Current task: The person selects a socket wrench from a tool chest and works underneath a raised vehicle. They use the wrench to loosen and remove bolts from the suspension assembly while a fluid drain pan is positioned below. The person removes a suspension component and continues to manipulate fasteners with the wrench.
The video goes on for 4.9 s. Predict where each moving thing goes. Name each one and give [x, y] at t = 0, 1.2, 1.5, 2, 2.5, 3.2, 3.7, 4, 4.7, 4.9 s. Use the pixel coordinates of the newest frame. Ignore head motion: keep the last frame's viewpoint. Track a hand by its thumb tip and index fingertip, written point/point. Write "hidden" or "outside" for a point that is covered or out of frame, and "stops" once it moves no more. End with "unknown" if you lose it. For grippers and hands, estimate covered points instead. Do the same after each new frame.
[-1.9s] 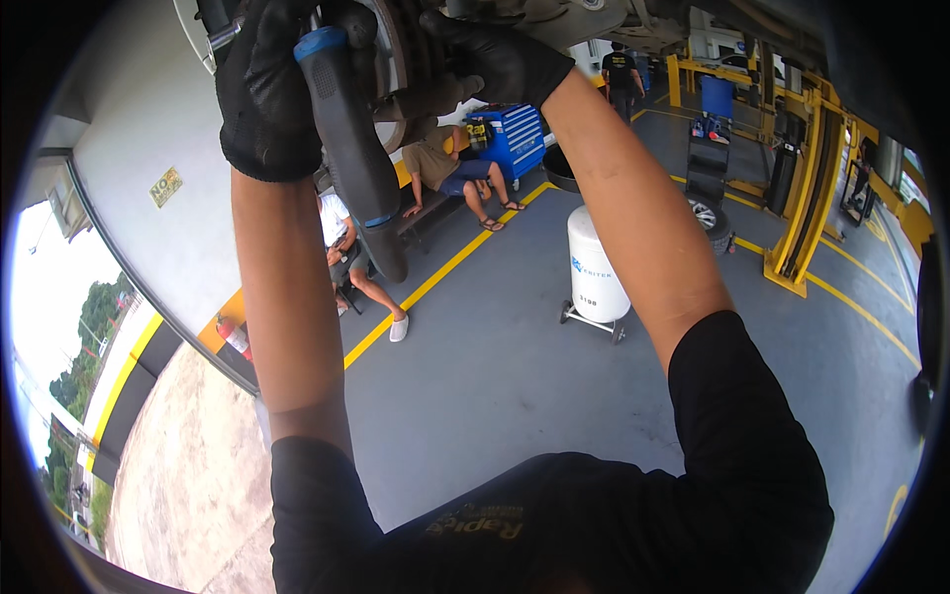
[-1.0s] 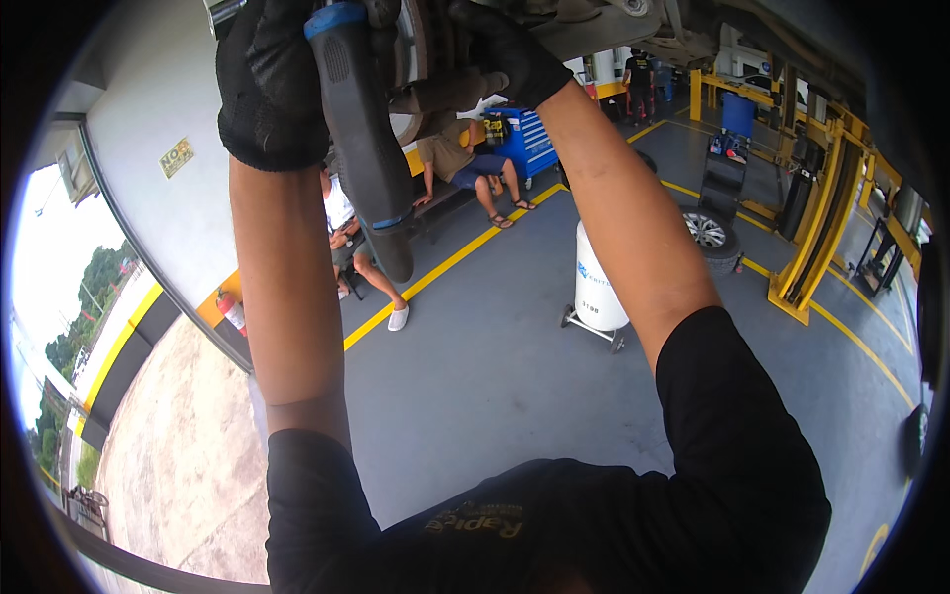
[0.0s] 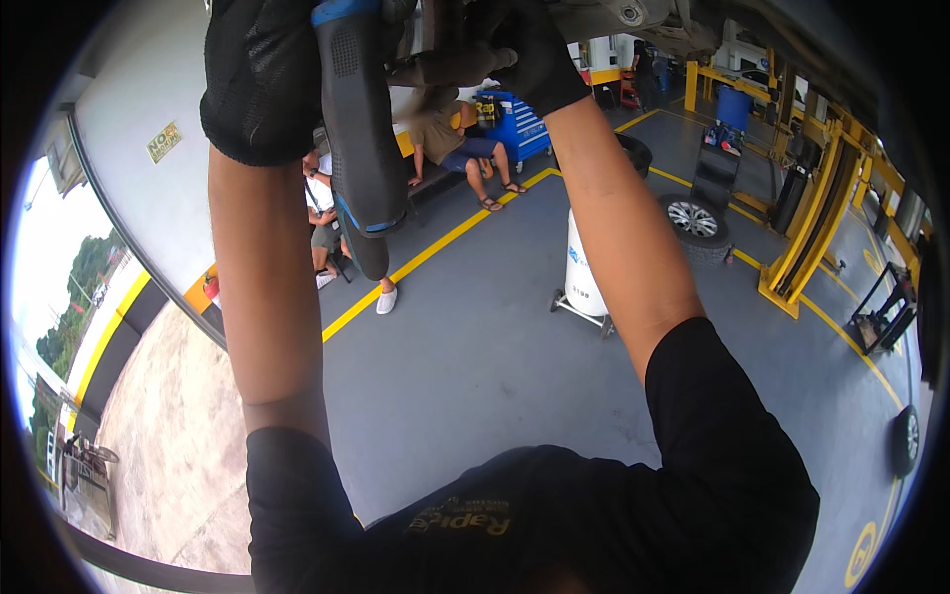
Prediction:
ratchet wrench with socket: [364, 249] [387, 333] [464, 390] [566, 338] [615, 391] [623, 398] [651, 427] [668, 499] [664, 496] [668, 486]
blue and black screwdriver: [347, 30] [406, 259] [485, 349] [585, 330] [637, 398] [643, 407] [671, 442] [678, 518] [668, 516] [679, 507]
dark brake pad: [451, 67] [642, 188] [658, 277] [742, 433] hidden hidden hidden hidden hidden hidden
left hand: outside [401, 221]/[406, 204] [497, 313]/[499, 317] [605, 326]/[606, 333] [662, 400]/[656, 402] [670, 407]/[665, 411] [692, 450]/[684, 454] [692, 538]/[688, 535] [679, 538]/[677, 533] [692, 528]/[691, 525]
right hand: outside [629, 220]/[623, 204] [644, 293]/[642, 292] [747, 463]/[736, 443] unknown

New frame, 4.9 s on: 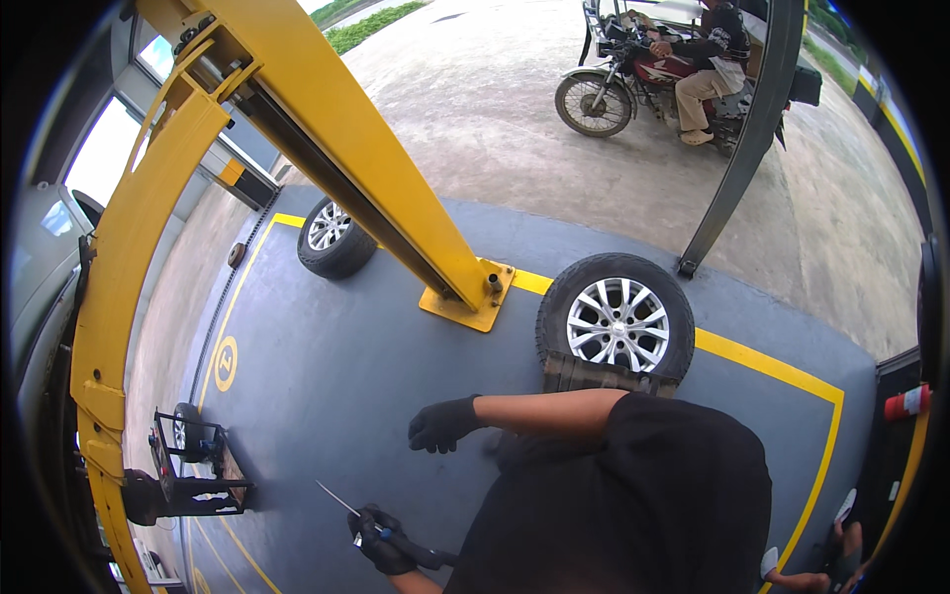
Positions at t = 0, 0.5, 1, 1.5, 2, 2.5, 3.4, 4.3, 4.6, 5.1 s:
ratchet wrench with socket: [395, 549] [392, 526] [391, 509] [418, 509] [461, 534] [421, 522] [520, 575] [695, 482] [719, 488] [752, 539]
blue and black screwdriver: [380, 530] [377, 508] [382, 492] [393, 493] [455, 504] [446, 474] [587, 508] [734, 404] [754, 386] [771, 465]
left hand: [361, 512]/[365, 512] [364, 491]/[365, 491] [365, 471]/[367, 472] [376, 480]/[383, 485] [405, 506]/[412, 506] [366, 489]/[369, 491] [448, 553]/[461, 548] [637, 471]/[668, 439] [669, 488]/[688, 447] [700, 588]/[719, 560]
right hand: [414, 444]/[419, 446] [422, 448]/[427, 449] [410, 469]/[419, 472] [412, 505]/[414, 492] [464, 505]/[467, 504] [459, 480]/[457, 476] [598, 518]/[592, 511] [747, 411]/[727, 414] [767, 393]/[746, 398] [783, 469]/[765, 470]

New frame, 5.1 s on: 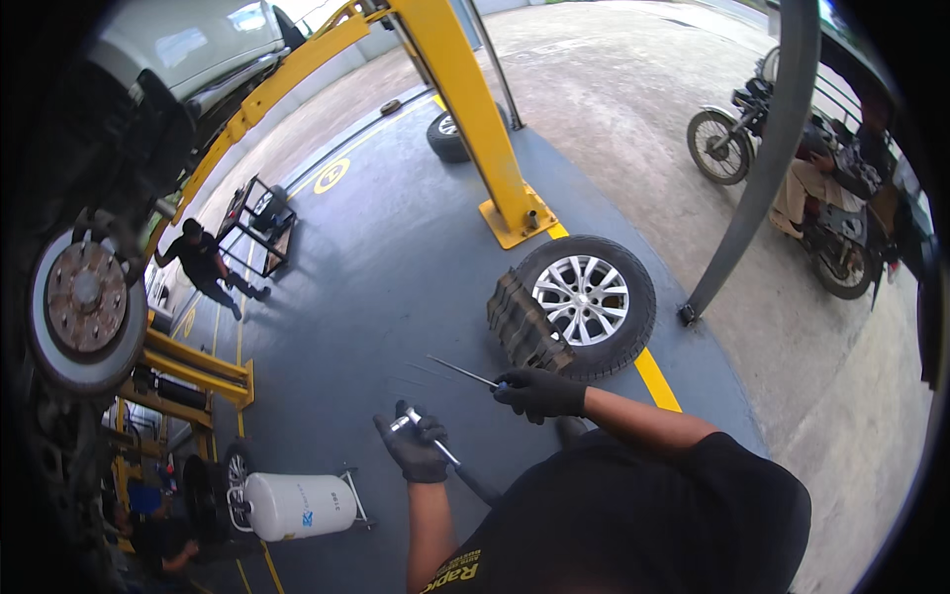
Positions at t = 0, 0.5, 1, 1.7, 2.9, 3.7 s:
ratchet wrench with socket: [447, 453] [472, 513] [484, 564] outside outside outside
blue and black screwdriver: [497, 386] [490, 448] [435, 504] outside outside outside
left hand: [376, 416]/[400, 403] [405, 505]/[417, 500] [433, 590]/[439, 582] outside outside outside
right hand: [498, 397]/[498, 397] [495, 448]/[496, 441] [434, 507]/[434, 500] outside/[317, 593] outside outside

